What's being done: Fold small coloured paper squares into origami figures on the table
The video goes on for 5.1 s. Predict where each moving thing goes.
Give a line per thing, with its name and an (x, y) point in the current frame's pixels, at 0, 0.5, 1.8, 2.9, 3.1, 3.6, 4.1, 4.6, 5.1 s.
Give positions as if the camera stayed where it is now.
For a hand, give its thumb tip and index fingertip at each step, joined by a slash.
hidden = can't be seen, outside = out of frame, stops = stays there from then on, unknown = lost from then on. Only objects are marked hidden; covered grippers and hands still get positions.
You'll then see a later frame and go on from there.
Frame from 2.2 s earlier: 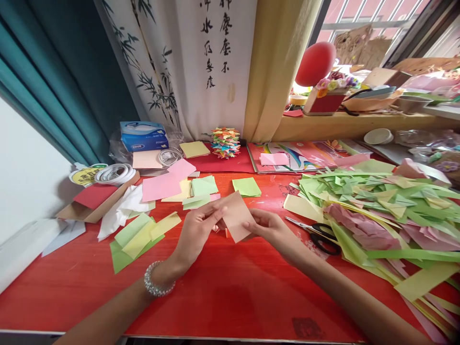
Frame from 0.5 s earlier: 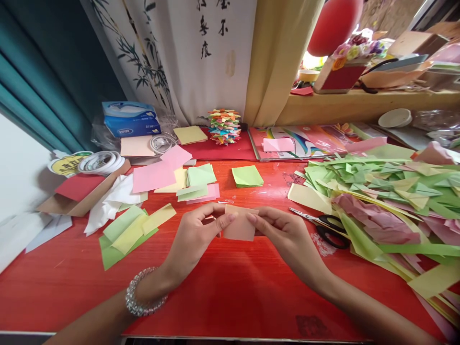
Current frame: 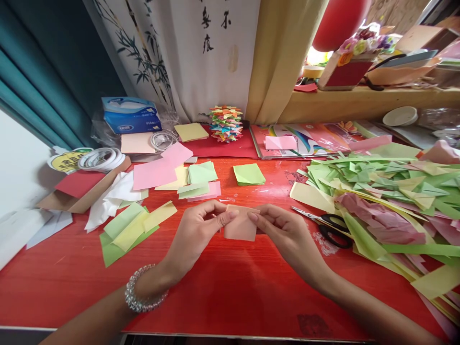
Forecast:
peach paper square: (241, 223) (243, 229) (271, 205) (250, 231) (251, 239) (273, 209) (248, 247) (260, 225) (246, 241)
left hand: (234, 212)/(233, 220) (232, 211)/(236, 217) (238, 232)/(237, 239) (238, 218)/(245, 219) (241, 227)/(247, 233) (239, 233)/(237, 241) (240, 229)/(238, 240) (239, 226)/(243, 229) (239, 227)/(238, 237)
right hand: (253, 215)/(247, 224) (251, 217)/(246, 212) (276, 193)/(272, 197) (248, 216)/(245, 206) (245, 222)/(242, 223) (273, 196)/(270, 201) (247, 220)/(247, 228) (262, 204)/(260, 210) (246, 221)/(248, 226)

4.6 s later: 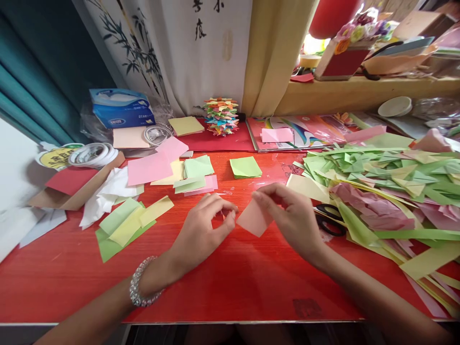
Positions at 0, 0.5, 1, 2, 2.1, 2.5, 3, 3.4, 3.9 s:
peach paper square: (256, 216) (242, 232) (262, 199) (254, 212) (260, 202) (241, 233) (257, 205) (240, 231) (255, 213)
left hand: (235, 218)/(240, 221) (235, 218)/(234, 228) (231, 220)/(231, 228) (232, 220)/(230, 229) (230, 218)/(231, 226) (236, 216)/(237, 223) (229, 218)/(225, 230) (233, 215)/(234, 222) (230, 220)/(228, 227)
right hand: (258, 195)/(256, 201) (243, 212)/(245, 217) (268, 185)/(268, 193) (258, 195)/(261, 204) (265, 186)/(269, 196) (244, 211)/(246, 219) (261, 189)/(264, 199) (243, 210)/(248, 220) (261, 190)/(265, 201)

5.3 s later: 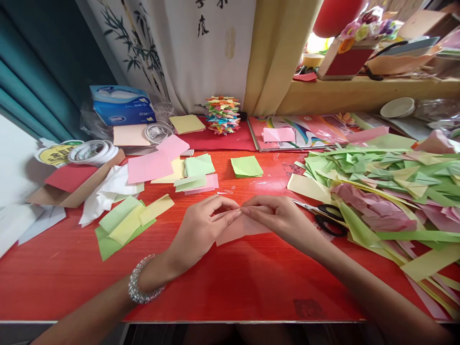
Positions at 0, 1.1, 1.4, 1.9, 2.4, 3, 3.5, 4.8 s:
peach paper square: (232, 229) (225, 228) (226, 232) (228, 234) (225, 235) (219, 238) (228, 199) (232, 220)
peach paper square: (254, 225) (245, 225) (242, 233) (242, 234) (243, 238) (255, 221) hidden hidden
left hand: (241, 212)/(241, 214) (234, 261)/(243, 242) (224, 263)/(238, 245) (219, 260)/(237, 244) (217, 260)/(230, 246) (211, 256)/(224, 245) (220, 194)/(221, 191) (233, 208)/(233, 210)
right hand: (246, 209)/(241, 217) (259, 246)/(248, 230) (252, 239)/(235, 223) (250, 235)/(234, 221) (254, 240)/(232, 226) (261, 230)/(243, 216) (232, 207)/(226, 212) (239, 209)/(235, 214)

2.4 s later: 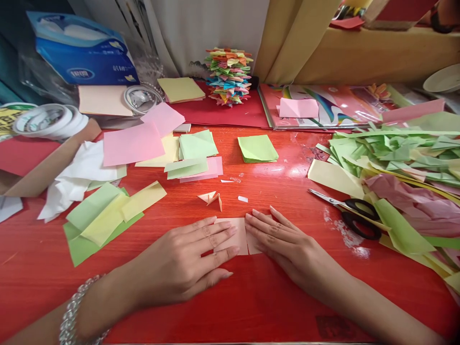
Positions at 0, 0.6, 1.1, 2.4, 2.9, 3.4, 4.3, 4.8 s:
peach paper square: (232, 237) (224, 242) (240, 194) (247, 225) (246, 223) (248, 229) (250, 233) (245, 213)
peach paper square: (254, 240) (270, 220) hidden hidden hidden hidden hidden hidden
left hand: (222, 271)/(238, 251) (215, 265)/(231, 251) (229, 187)/(229, 182) (249, 209)/(247, 209) (243, 207)/(243, 208) (245, 207)/(242, 215) (253, 222)/(244, 235) (245, 227)/(251, 205)
right hand: (268, 244)/(241, 227) (279, 233)/(256, 215) (247, 207)/(236, 211) (257, 211)/(250, 215) (255, 213)/(244, 217) (257, 214)/(249, 226) (256, 201)/(255, 213) (257, 202)/(241, 189)

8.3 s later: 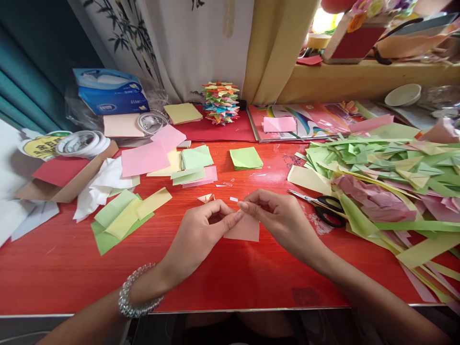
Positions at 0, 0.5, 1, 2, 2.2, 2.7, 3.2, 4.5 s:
peach paper square: (243, 226) (238, 219) (235, 219) (236, 224) (239, 224) (236, 225) stops
left hand: (241, 212)/(236, 226) (231, 206)/(233, 209) (229, 201)/(230, 209) (232, 205)/(233, 214) (232, 202)/(235, 212) (233, 204)/(236, 214) (233, 204)/(235, 213) (234, 209)/(235, 218)
right hand: (242, 203)/(245, 215) (243, 203)/(237, 208) (246, 205)/(236, 202) (237, 211)/(233, 221) (238, 209)/(237, 223) (236, 214)/(239, 228) (238, 210)/(236, 224) (238, 212)/(233, 216)

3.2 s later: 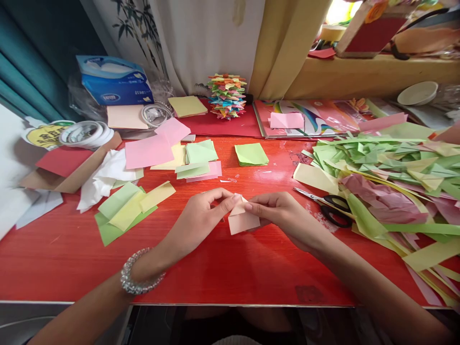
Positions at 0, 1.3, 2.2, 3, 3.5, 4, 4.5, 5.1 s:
peach paper square: (243, 218) (242, 217) (242, 222) (242, 224) (242, 226) (244, 223) (242, 229) (245, 211)
left hand: (240, 199)/(241, 209) (241, 204)/(241, 214) (240, 204)/(241, 210) (242, 208)/(240, 216) (241, 205)/(240, 212) (243, 212)/(236, 223) (242, 207)/(239, 215) (240, 202)/(240, 206)
right hand: (246, 206)/(242, 220) (245, 207)/(239, 212) (243, 215)/(244, 221) (244, 217)/(245, 223) (245, 217)/(245, 224) (246, 213)/(245, 220) (244, 213)/(244, 226) (252, 198)/(245, 195)

